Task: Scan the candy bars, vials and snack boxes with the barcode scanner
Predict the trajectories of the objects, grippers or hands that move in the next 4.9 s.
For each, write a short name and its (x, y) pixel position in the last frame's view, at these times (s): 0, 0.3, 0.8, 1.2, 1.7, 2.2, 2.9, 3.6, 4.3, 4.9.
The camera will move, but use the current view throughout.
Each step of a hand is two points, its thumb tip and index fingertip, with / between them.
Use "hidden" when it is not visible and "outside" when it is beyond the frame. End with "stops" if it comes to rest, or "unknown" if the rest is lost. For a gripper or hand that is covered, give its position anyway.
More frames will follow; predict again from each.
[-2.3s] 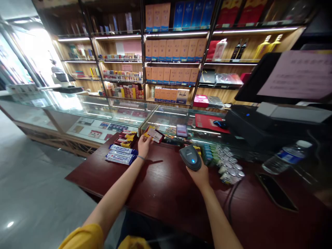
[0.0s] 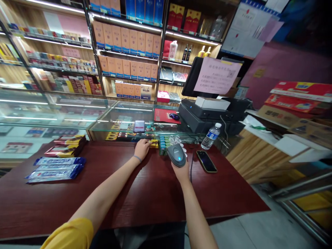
gray barcode scanner: (177, 155) (177, 155) (176, 154) (168, 152) (144, 151) (135, 153) (137, 154) (145, 152) (147, 162) (151, 161)
yellow and maroon snack packet: hidden hidden hidden hidden hidden hidden (72, 142) (106, 137) (121, 142) (122, 142)
left hand: (151, 146)/(152, 144) (154, 145)/(153, 144) (153, 147)/(153, 143) (135, 146)/(136, 142) (89, 148)/(91, 143) (66, 147)/(71, 141) (74, 145)/(77, 142) (101, 140)/(99, 140) (119, 146)/(117, 145) (120, 146)/(117, 145)
right hand: (171, 161)/(177, 151) (170, 161)/(177, 151) (170, 160)/(176, 151) (162, 158)/(167, 151) (139, 159)/(145, 150) (131, 161)/(136, 154) (133, 162)/(138, 153) (141, 160)/(146, 150) (148, 170)/(149, 159) (151, 168)/(153, 159)

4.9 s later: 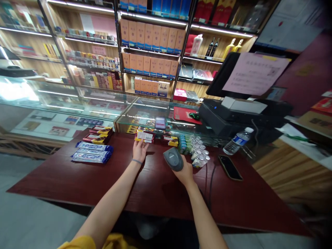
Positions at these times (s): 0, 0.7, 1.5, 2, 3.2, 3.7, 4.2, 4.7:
gray barcode scanner: (173, 158) (199, 155) (199, 156) (188, 151) (159, 151) (160, 151) (165, 149) (174, 153)
yellow and maroon snack packet: (145, 136) (172, 138) (174, 139) (171, 138) stops
yellow and maroon snack packet: hidden hidden hidden hidden (103, 131) (101, 130) (114, 121) (143, 133)
left hand: (143, 140)/(141, 139) (170, 140)/(172, 137) (172, 144)/(176, 140) (151, 142)/(154, 136) (102, 133)/(107, 130) (99, 134)/(105, 129) (111, 122)/(110, 122) (142, 137)/(140, 137)
right hand: (172, 165)/(175, 156) (192, 160)/(199, 152) (192, 161)/(200, 152) (182, 157)/(187, 150) (155, 157)/(159, 150) (156, 157)/(160, 150) (161, 156)/(166, 147) (170, 160)/(175, 152)

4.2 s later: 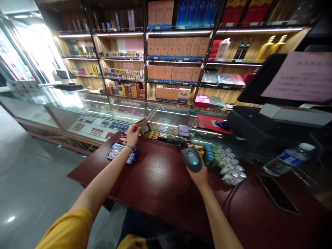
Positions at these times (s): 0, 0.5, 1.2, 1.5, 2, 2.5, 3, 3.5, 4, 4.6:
gray barcode scanner: (191, 158) (201, 164) (193, 173) (198, 171) (218, 170) (225, 171) (226, 171) (221, 167) (192, 158) (186, 159)
yellow and maroon snack packet: (143, 127) (167, 139) (168, 140) (169, 141) (190, 138) (198, 147) (198, 147) stops
left hand: (141, 128)/(140, 127) (167, 143)/(164, 143) (167, 144)/(165, 143) (168, 144)/(165, 143) (188, 142)/(187, 139) (199, 151)/(199, 149) (200, 153)/(200, 149) (186, 150)/(187, 145) (137, 142)/(138, 137) (126, 144)/(131, 141)
right hand: (186, 165)/(192, 157) (197, 171)/(202, 163) (196, 181)/(196, 172) (198, 179)/(201, 168) (210, 174)/(218, 166) (215, 173)/(226, 166) (215, 173)/(227, 167) (213, 170)/(221, 165) (189, 165)/(195, 159) (183, 165)/(187, 161)

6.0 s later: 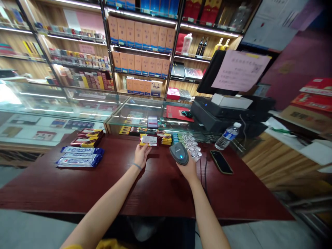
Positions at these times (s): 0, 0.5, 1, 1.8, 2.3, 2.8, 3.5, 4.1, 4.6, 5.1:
gray barcode scanner: (179, 154) (172, 159) (178, 156) hidden hidden (190, 152) (161, 152) (161, 153) (163, 152) (168, 151)
yellow and maroon snack packet: (148, 140) (145, 139) (147, 139) (168, 151) (169, 150) (163, 149) stops
yellow and maroon snack packet: hidden hidden hidden hidden hidden hidden hidden (92, 134) (92, 133) (106, 120)
left hand: (148, 144)/(145, 143) (145, 144)/(142, 142) (145, 143)/(143, 142) (166, 153)/(169, 152) (164, 153)/(169, 151) (161, 154)/(166, 151) (94, 141)/(99, 137) (92, 138)/(96, 132) (88, 138)/(92, 133) (102, 124)/(102, 122)
right hand: (177, 160)/(180, 152) (173, 165)/(175, 160) (176, 163)/(179, 155) unknown

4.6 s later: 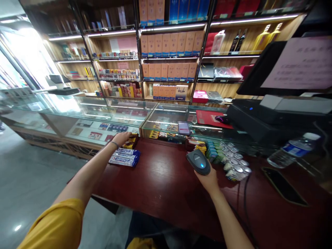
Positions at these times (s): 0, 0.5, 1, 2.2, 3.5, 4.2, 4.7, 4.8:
gray barcode scanner: (199, 162) (206, 161) (223, 166) (229, 170) (235, 170) (198, 158) (195, 160) (195, 160)
yellow and maroon snack packet: (131, 136) (146, 127) (182, 143) (185, 145) (207, 158) hidden hidden hidden
left hand: (127, 140)/(131, 136) (142, 129)/(141, 127) (178, 146)/(176, 144) (179, 148)/(177, 146) (198, 162)/(205, 159) (139, 145)/(143, 141) (128, 147)/(133, 143) (128, 147)/(133, 143)
right hand: (194, 168)/(198, 159) (202, 168)/(206, 159) (218, 173)/(223, 164) (222, 176)/(229, 166) (225, 175)/(234, 167) (194, 166)/(199, 157) (191, 167)/(195, 157) (190, 167)/(195, 158)

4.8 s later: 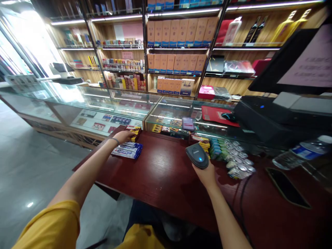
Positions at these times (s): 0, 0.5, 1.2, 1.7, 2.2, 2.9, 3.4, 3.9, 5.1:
gray barcode scanner: (198, 156) (202, 155) (212, 157) (201, 166) (223, 163) (242, 170) (239, 170) (225, 162) (194, 156)
yellow and maroon snack packet: (132, 133) (132, 130) (176, 135) (176, 136) (177, 137) (206, 151) (208, 152) (202, 152) hidden
left hand: (131, 139)/(136, 136) (133, 133)/(135, 132) (173, 139)/(171, 138) (173, 141)/(171, 140) (175, 142)/(172, 141) (206, 155)/(210, 153) (210, 159)/(212, 155) (184, 150)/(186, 143) (132, 133)/(136, 130)
right hand: (192, 162)/(198, 153) (197, 162)/(202, 153) (207, 165)/(212, 157) (201, 173)/(203, 165) (217, 170)/(222, 162) (231, 175)/(241, 166) (230, 174)/(241, 165) (219, 170)/(224, 160) (191, 163)/(194, 154)

